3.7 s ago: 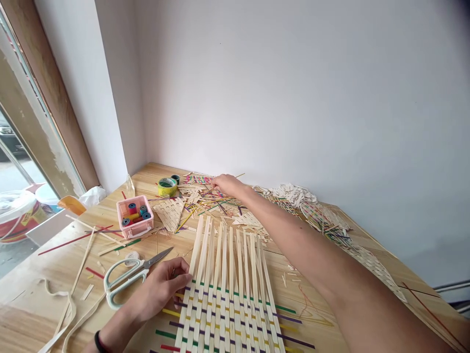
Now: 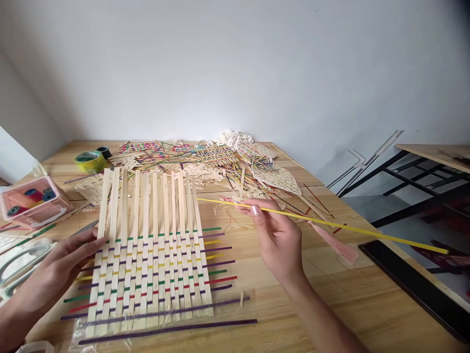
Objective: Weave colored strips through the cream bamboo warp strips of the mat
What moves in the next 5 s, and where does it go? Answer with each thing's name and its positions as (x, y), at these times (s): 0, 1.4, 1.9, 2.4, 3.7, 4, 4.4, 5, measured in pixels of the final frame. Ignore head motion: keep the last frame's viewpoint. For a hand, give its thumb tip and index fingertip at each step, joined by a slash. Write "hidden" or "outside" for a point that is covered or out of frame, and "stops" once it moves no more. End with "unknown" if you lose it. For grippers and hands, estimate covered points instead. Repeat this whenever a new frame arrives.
woven bamboo mat: (151, 251) hidden (140, 255) (149, 253) (151, 256) (157, 254) (157, 248) (154, 252)
yellow bamboo strip: (312, 222) (240, 220) (235, 240) (233, 236) (233, 242) (234, 240) (236, 233) (242, 227)
right hand: (254, 208)/(243, 202) (234, 221)/(214, 227) (230, 233)/(212, 251) (227, 229)/(204, 234) (228, 229)/(205, 241) (230, 231)/(205, 242) (230, 230)/(205, 243) (240, 214)/(219, 220)

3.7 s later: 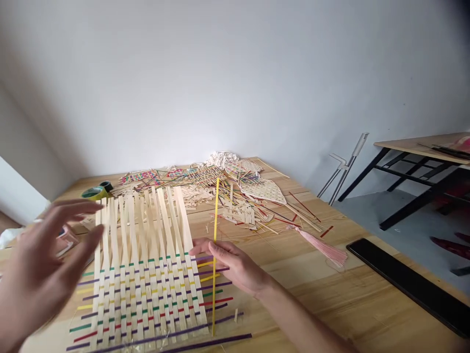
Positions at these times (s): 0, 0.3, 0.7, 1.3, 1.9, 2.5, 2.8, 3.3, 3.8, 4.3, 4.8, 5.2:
woven bamboo mat: (145, 275) (150, 272) (150, 266) (148, 270) (148, 270) (141, 270) stops
yellow bamboo strip: (214, 255) (214, 253) (215, 247) (222, 241) (225, 237) (221, 240) (216, 244) (214, 245) (231, 243) (248, 215) (238, 222) (224, 227)
left hand: (116, 227)/(116, 206) (174, 192)/(180, 178) (173, 192)/(181, 188) (170, 200)/(182, 196) (179, 204)/(182, 202) (176, 194)/(176, 197) (176, 195)/(177, 197) (173, 194)/(175, 196) (175, 198)/(177, 199) stops
right hand: (208, 244)/(192, 257) (209, 245)/(191, 258) (209, 244)/(191, 258) (219, 230)/(204, 238) (221, 226)/(210, 236) (216, 239)/(199, 244) (206, 251)/(189, 251) (207, 247)/(190, 251) (230, 223)/(217, 233) (258, 203)/(246, 202) (244, 211)/(233, 210) (233, 219)/(221, 221)

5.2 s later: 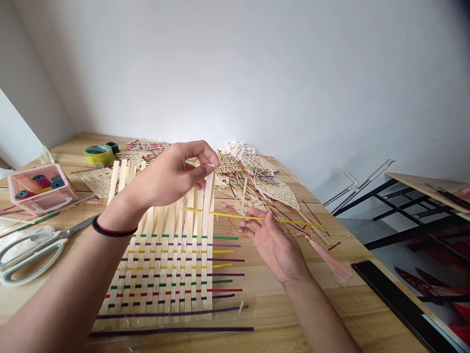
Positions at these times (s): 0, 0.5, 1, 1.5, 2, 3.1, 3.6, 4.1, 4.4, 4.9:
yellow bamboo strip: (253, 218) (247, 222) (244, 217) (257, 212) (256, 213) (254, 218) (255, 215) (274, 215) (278, 219) (281, 218)
left hand: (217, 170)/(216, 171) (216, 170)/(217, 174) (221, 171)/(220, 174) (216, 170)/(216, 173) (216, 169)/(216, 173) (215, 173)/(217, 175) (211, 175)/(210, 180) (198, 193)/(200, 188) (192, 196)/(197, 191) (195, 194)/(196, 189)
right hand: (269, 211)/(250, 211) (266, 217)/(246, 216) (264, 211)/(243, 208) (277, 207)/(259, 209) (280, 206)/(262, 210) (278, 206)/(268, 212) (273, 206)/(259, 209) (271, 207)/(252, 211) (267, 211)/(247, 212) (270, 212)/(249, 211)

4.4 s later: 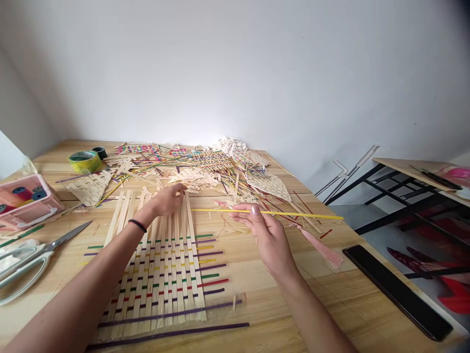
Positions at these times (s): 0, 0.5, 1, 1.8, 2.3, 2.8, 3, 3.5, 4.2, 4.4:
yellow bamboo strip: (264, 213) (268, 212) (270, 212) (271, 212) (273, 213) (268, 212) (259, 210) (242, 212) (238, 213) (239, 213)
left hand: (183, 197)/(188, 191) (185, 195)/(186, 189) (188, 187)/(186, 185) (190, 189)/(185, 185) (189, 189)/(184, 186) (188, 188)/(184, 188) (188, 188)/(185, 188) (192, 183)/(187, 183) (184, 190)/(184, 185) (180, 193)/(181, 188)
right hand: (253, 206)/(235, 208) (257, 207)/(237, 208) (261, 205)/(242, 209) (262, 204)/(243, 208) (261, 205)/(241, 207) (257, 205)/(239, 208) (258, 201)/(241, 208) (249, 203)/(240, 206) (241, 208)/(232, 208) (241, 207)/(232, 208)

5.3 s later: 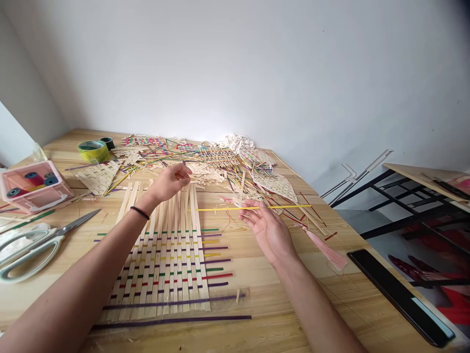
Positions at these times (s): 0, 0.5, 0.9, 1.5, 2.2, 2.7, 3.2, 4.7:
yellow bamboo strip: (248, 208) (248, 207) (248, 207) (246, 207) (243, 208) (235, 209) stops
left hand: (191, 179)/(189, 177) (191, 186)/(190, 181) (189, 190)/(189, 182) (186, 189)/(191, 182) (187, 190)/(192, 183) (187, 194)/(191, 189) (186, 188)/(189, 187) (184, 178)/(183, 178)

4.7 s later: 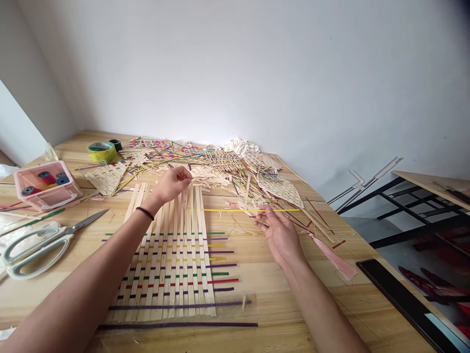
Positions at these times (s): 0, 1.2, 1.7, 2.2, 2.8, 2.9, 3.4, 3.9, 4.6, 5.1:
yellow bamboo strip: (240, 210) (238, 211) (236, 211) (231, 211) (227, 210) (227, 210) (229, 211) stops
left hand: (191, 180)/(189, 181) (186, 198)/(193, 192) (185, 200)/(195, 194) (183, 196)/(192, 193) (184, 192)/(192, 192) (184, 191)/(191, 191) (178, 189)/(187, 185) (176, 189)/(185, 184) (179, 185)/(189, 181) (183, 185)/(188, 180)
right hand: (265, 205)/(260, 207) (264, 206)/(258, 207) (263, 207)/(257, 208) (258, 210)/(252, 208) stops

